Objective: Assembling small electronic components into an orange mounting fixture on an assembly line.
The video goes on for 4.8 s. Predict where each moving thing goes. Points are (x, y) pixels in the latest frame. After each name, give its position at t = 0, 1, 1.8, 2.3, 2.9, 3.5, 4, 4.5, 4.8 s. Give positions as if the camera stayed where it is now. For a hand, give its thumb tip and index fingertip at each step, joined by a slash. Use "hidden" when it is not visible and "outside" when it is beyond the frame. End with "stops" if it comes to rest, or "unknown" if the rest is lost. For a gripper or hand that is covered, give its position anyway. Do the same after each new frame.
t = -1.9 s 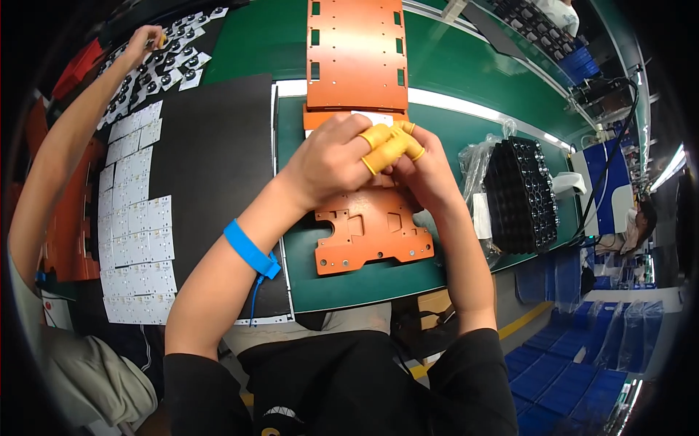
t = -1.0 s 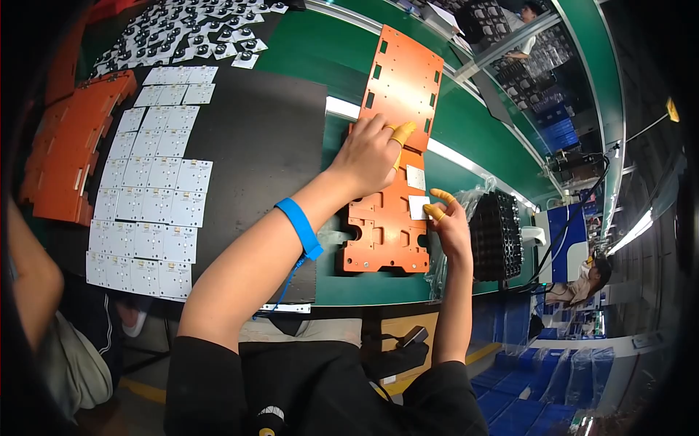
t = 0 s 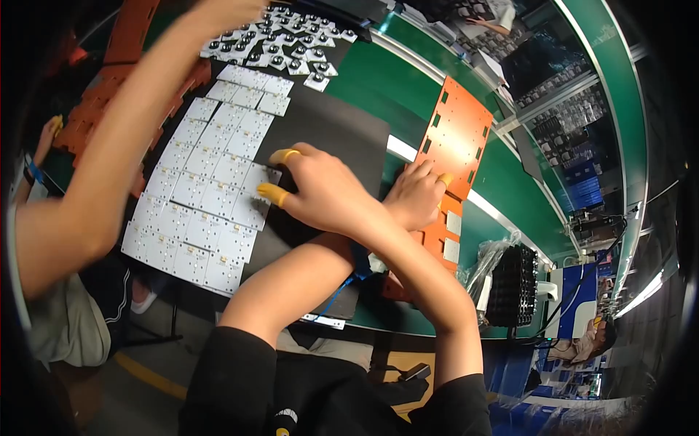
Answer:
small white square circuit board: (260, 181) (378, 147) (436, 173) (436, 177) (436, 183) (438, 194) (443, 202) (452, 208) (444, 212)
small round black lens component: hidden hidden hidden hidden hidden (435, 202) (443, 208) (450, 210) (449, 213)
left hand: (426, 194)/(441, 176) (406, 184)/(413, 172) (432, 179)/(430, 171) (430, 185)/(430, 175) (430, 184)/(431, 174) (425, 199)/(435, 184) (426, 207)/(440, 194) (433, 212)/(452, 201) (440, 222)/(451, 205)
right hand: (271, 190)/(281, 166) (401, 156)/(401, 150) (523, 255)/(525, 255) (529, 268)/(533, 267) (516, 258)/(526, 253) (433, 212)/(441, 201) (441, 218)/(450, 209) (446, 218)/(456, 212) (450, 221)/(455, 213)

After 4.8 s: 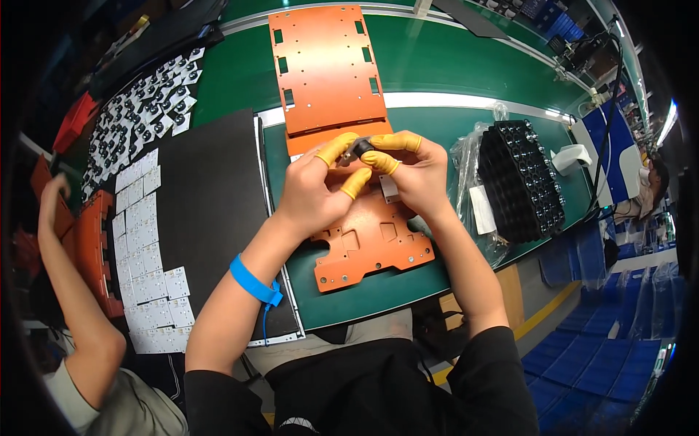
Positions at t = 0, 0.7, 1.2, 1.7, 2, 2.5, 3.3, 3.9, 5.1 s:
small white square circuit board: (354, 150) (357, 142) (305, 181) (309, 202) (317, 204) stops
small white square circuit board: (178, 339) (178, 339) (178, 339) (178, 339) (178, 339) (189, 346) (302, 151) (290, 105) (317, 101)
left hand: (357, 166)/(355, 138) (341, 155)/(344, 156) (292, 180)/(286, 198) (301, 204)/(295, 218) (321, 243)/(307, 229) (205, 363)/(190, 348) (281, 191)/(271, 170) (284, 114)/(277, 103) (306, 103)/(304, 98)
right hand: (370, 156)/(372, 141) (359, 159)/(367, 145) (371, 137)/(370, 128) (363, 141)/(359, 131) (382, 132)/(377, 120) (377, 135)/(371, 123) (382, 131)/(376, 126) (393, 130)/(389, 125) (540, 144)/(532, 127)

